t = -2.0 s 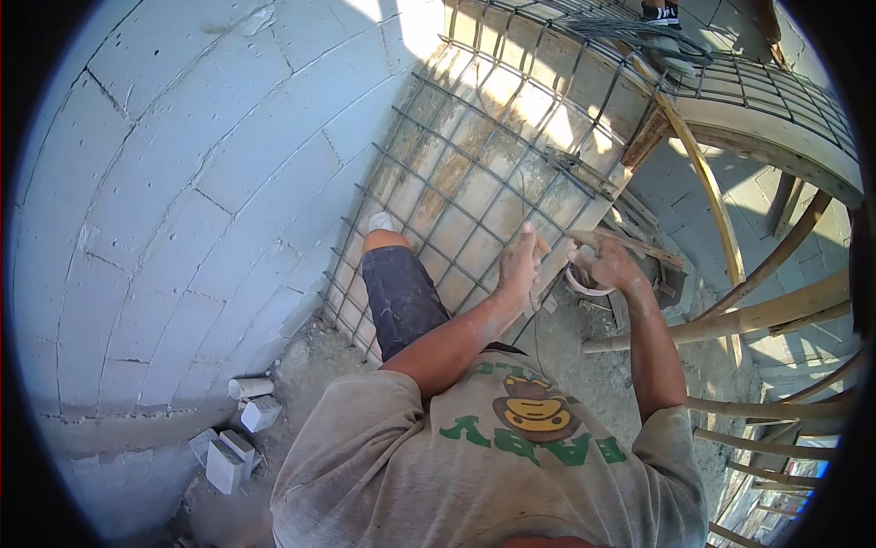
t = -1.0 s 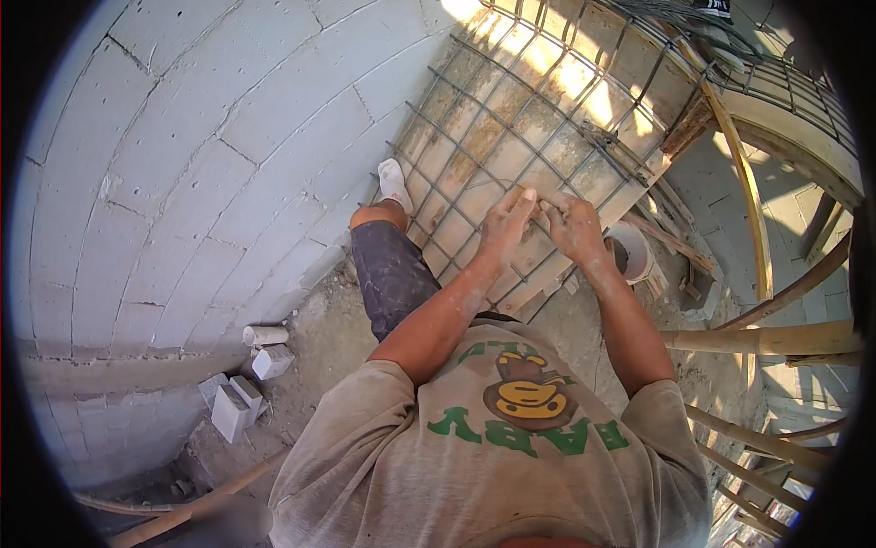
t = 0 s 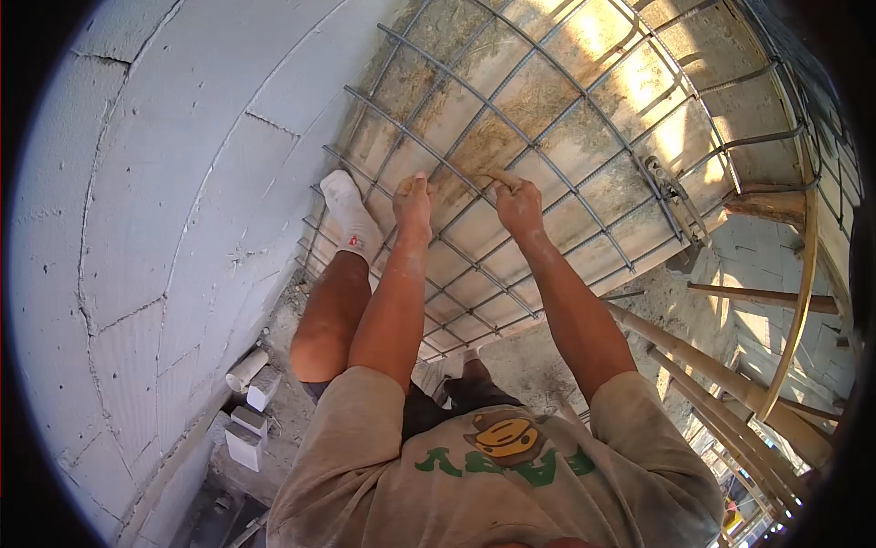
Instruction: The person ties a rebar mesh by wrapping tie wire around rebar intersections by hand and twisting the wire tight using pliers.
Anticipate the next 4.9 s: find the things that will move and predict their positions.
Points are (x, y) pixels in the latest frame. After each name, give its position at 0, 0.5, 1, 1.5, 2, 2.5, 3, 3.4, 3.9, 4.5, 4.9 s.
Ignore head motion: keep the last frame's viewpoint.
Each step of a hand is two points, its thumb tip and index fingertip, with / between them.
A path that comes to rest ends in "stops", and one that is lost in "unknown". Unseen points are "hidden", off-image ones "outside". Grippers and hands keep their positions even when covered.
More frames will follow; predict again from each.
metal pliers: (673, 199) (673, 199) (673, 199) (673, 199) (673, 199) (673, 199) (673, 199) (674, 196) (667, 212) (439, 228) (428, 222)
thin tie wire: (458, 171) (447, 162) (445, 163) (442, 174) (442, 180) (440, 210) (441, 174) (442, 178) (441, 171) stops
left hand: (418, 172)/(427, 182) (435, 158)/(435, 157) (430, 163)/(424, 160) (426, 164)/(434, 167) (437, 164)/(446, 176) (448, 165)/(442, 179) (449, 165)/(435, 176) (448, 172)/(438, 162) (438, 169)/(428, 170) (430, 176)/(429, 171) (429, 176)/(429, 174)
right hand: (500, 184)/(492, 173) (469, 166)/(463, 163) (465, 171)/(461, 168) (440, 204)/(439, 202) (432, 214)/(434, 203) (468, 233)/(471, 216) (682, 229)/(701, 199) (689, 232)/(695, 201) (654, 243)/(655, 239) (433, 248)/(429, 236) (412, 241)/(415, 223)

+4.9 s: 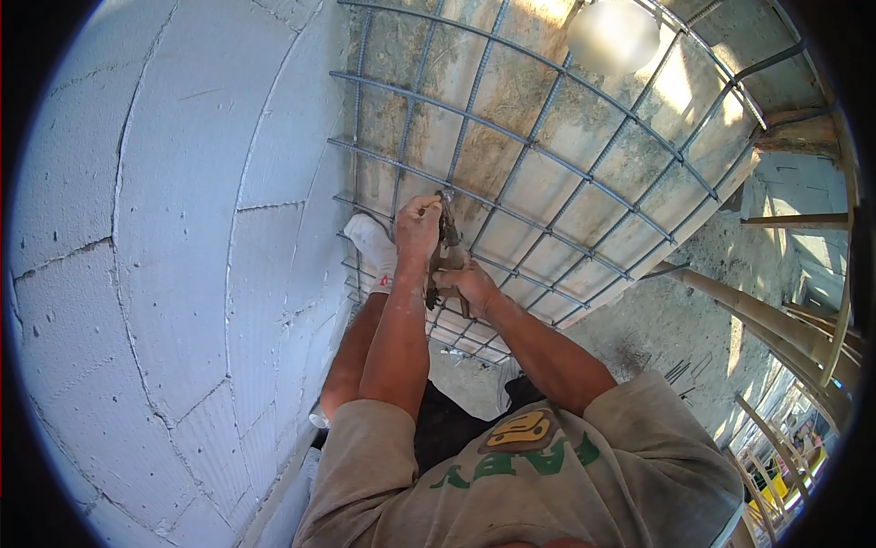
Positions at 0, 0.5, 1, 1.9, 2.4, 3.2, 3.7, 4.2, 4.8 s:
metal pliers: (449, 249) (448, 250) (443, 265) (438, 249) (444, 252) (446, 248) (441, 235) stops
thin tie wire: (441, 199) (446, 199) (449, 200) (445, 196) (431, 323) (437, 329) (437, 329) (437, 329) (445, 333)
left hand: (436, 206)/(436, 202) (438, 205)/(436, 200) (463, 220)/(464, 219) (454, 212)/(445, 218) (465, 210)/(464, 226) (465, 215)/(452, 220) (453, 215)/(442, 227) (467, 221)/(435, 221) (461, 214)/(442, 222)
right hand: (435, 277)/(436, 256) (440, 258)/(428, 264) (449, 265)/(425, 280) (434, 277)/(423, 273) (446, 268)/(426, 283) (428, 278)/(422, 284) (429, 281)/(432, 276) (429, 274)/(424, 277) (429, 284)/(425, 275)

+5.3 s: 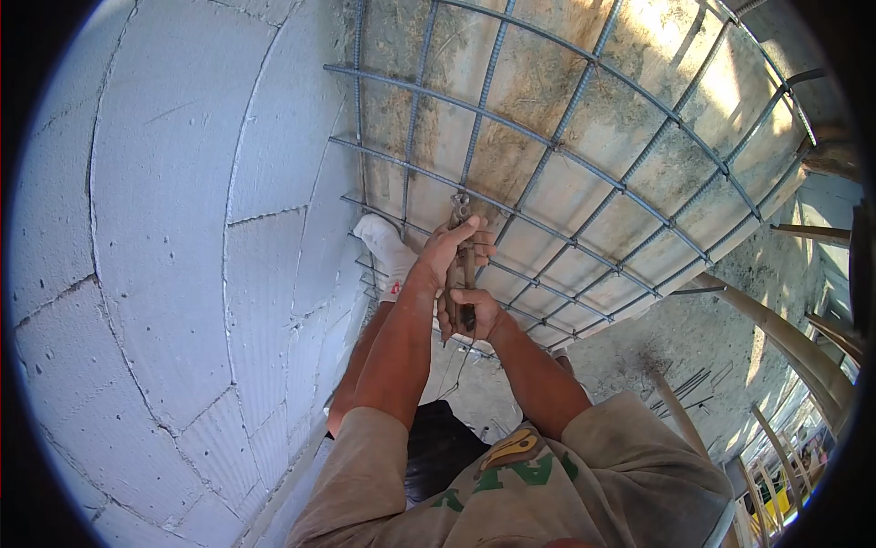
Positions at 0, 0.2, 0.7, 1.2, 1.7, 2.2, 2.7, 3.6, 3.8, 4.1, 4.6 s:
metal pliers: (461, 263) (458, 237) (464, 265) (660, 193) stops
thin tie wire: (461, 359) (460, 327) (455, 253) (506, 329) (538, 264) (493, 181) (492, 133) (487, 148) (488, 153) (470, 168) (497, 119)
left hand: (474, 215)/(480, 229) (466, 219)/(443, 219) (452, 239)/(444, 238) (491, 274)/(501, 270) (501, 249)/(523, 240) (465, 154)/(469, 154) (469, 81)/(455, 79) (482, 118)/(477, 118) (478, 105)/(472, 117) (483, 118)/(478, 135) (481, 105)/(485, 128)
right hand: (455, 290)/(439, 304) (444, 294)/(436, 285) (460, 300)/(460, 293) (668, 237)/(693, 197) (558, 287)/(568, 244) (520, 179)/(514, 165) (506, 145)/(493, 138) (496, 152)/(484, 140) (494, 166)/(481, 156) (473, 173)/(460, 170) (516, 118)/(515, 114)

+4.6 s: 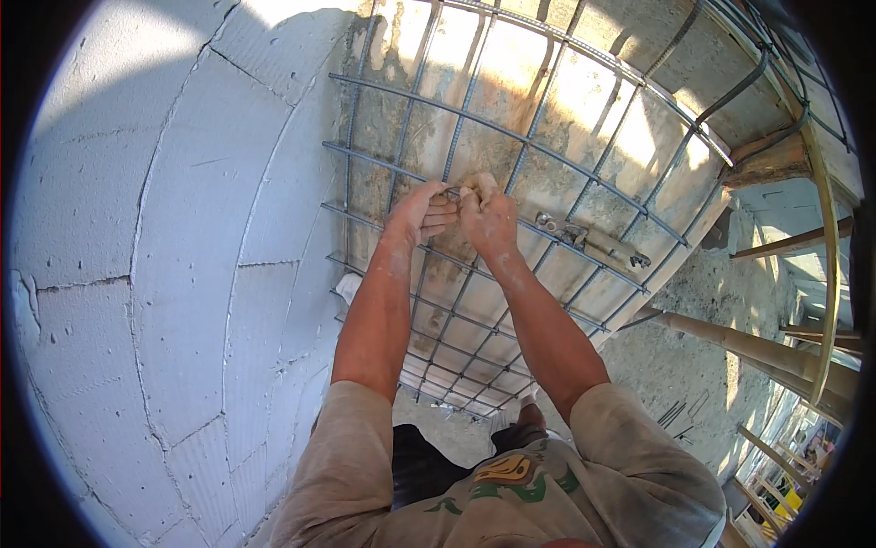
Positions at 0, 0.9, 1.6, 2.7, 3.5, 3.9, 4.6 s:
metal pliers: (591, 241) (591, 241) (585, 246) (441, 248) (439, 251) (439, 253) (450, 261)
thin tie wire: (454, 193) (456, 225) (450, 220) (460, 347) (447, 336) (439, 343) (444, 201)
left hand: (443, 182)/(447, 200) (449, 192)/(446, 200) (442, 197)/(451, 202) (416, 244)/(456, 230) (396, 214)/(451, 216) (412, 212)/(459, 223) (453, 221)/(454, 228)
right hand: (466, 192)/(467, 189) (456, 238)/(467, 241) (595, 258)/(592, 237) (437, 264)/(427, 244) (435, 241)/(426, 241) (433, 242)/(427, 248) (446, 274)/(443, 269)

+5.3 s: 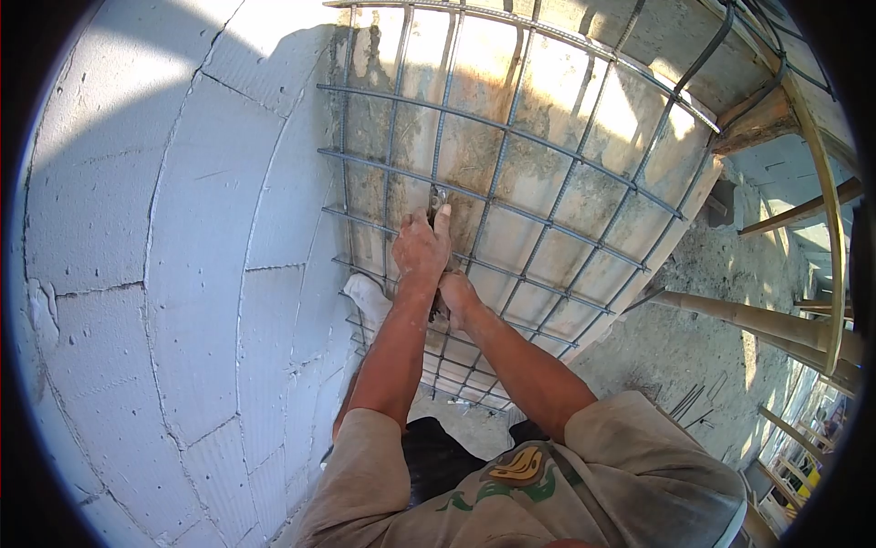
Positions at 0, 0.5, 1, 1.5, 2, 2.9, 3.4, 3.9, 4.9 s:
thin tie wire: (437, 196) (433, 202) (433, 201) (436, 219) (439, 340) (423, 356) (426, 366) (432, 361) (431, 360)
left hand: (442, 210)/(425, 213) (432, 221)/(427, 208) (435, 225)/(429, 208) (438, 224)/(427, 212) (455, 228)/(462, 226) (445, 220)/(444, 238) (450, 215)/(455, 224) (446, 221)/(439, 235) (447, 210)/(419, 223)
right hand: (429, 278)/(424, 283) (435, 280)/(432, 265) (444, 277)/(453, 257) (440, 276)/(439, 279) (439, 275)/(432, 287) (419, 292)/(411, 298) (435, 281)/(417, 298) (420, 287)/(421, 285) (408, 278)/(405, 274)

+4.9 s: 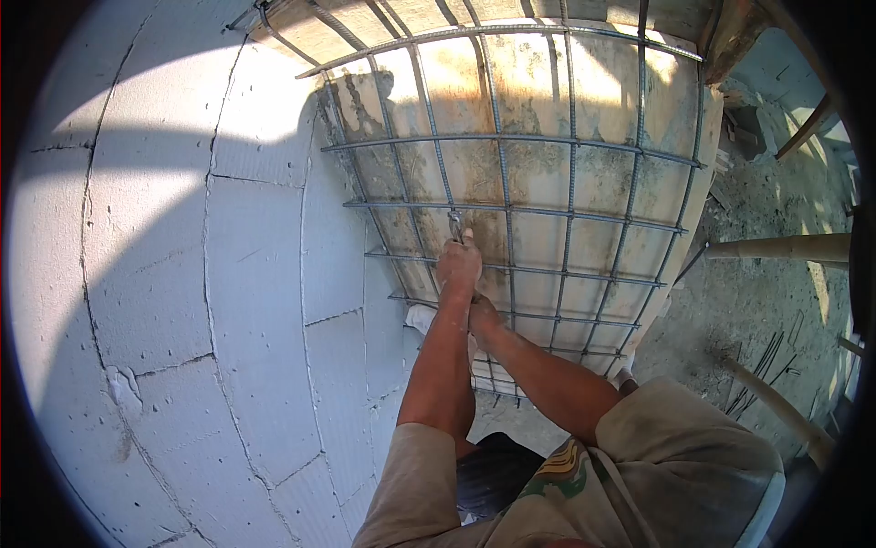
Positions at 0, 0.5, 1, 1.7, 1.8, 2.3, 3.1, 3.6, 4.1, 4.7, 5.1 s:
metal pliers: (464, 267) (466, 274) (479, 270) (470, 277) (472, 283) (558, 330) (660, 393) hidden (680, 158) (652, 214) (687, 371)
thin tie wire: (490, 373) (483, 381) hidden hidden hidden (524, 289) (516, 444) (582, 450) (527, 455) (546, 457) (585, 463)
left hand: (471, 228)/(452, 247) (468, 220)/(484, 233) (475, 228)/(476, 240) (477, 224)/(452, 238) (472, 224)/(450, 236) (519, 274)/(527, 279) (470, 445)/(484, 436) (521, 456)/(535, 436) (442, 467)/(454, 454) (458, 485)/(469, 473) (506, 484)/(521, 470)
right hand: (451, 301)/(449, 297) (471, 292)/(460, 308) (478, 302)/(489, 298) (473, 295)/(470, 302) (476, 298)/(475, 303) (567, 351)/(567, 324) (670, 384)/(663, 353) (803, 461)/(832, 380) (689, 179)/(695, 134) (636, 232)/(638, 177) (613, 459)/(607, 443)

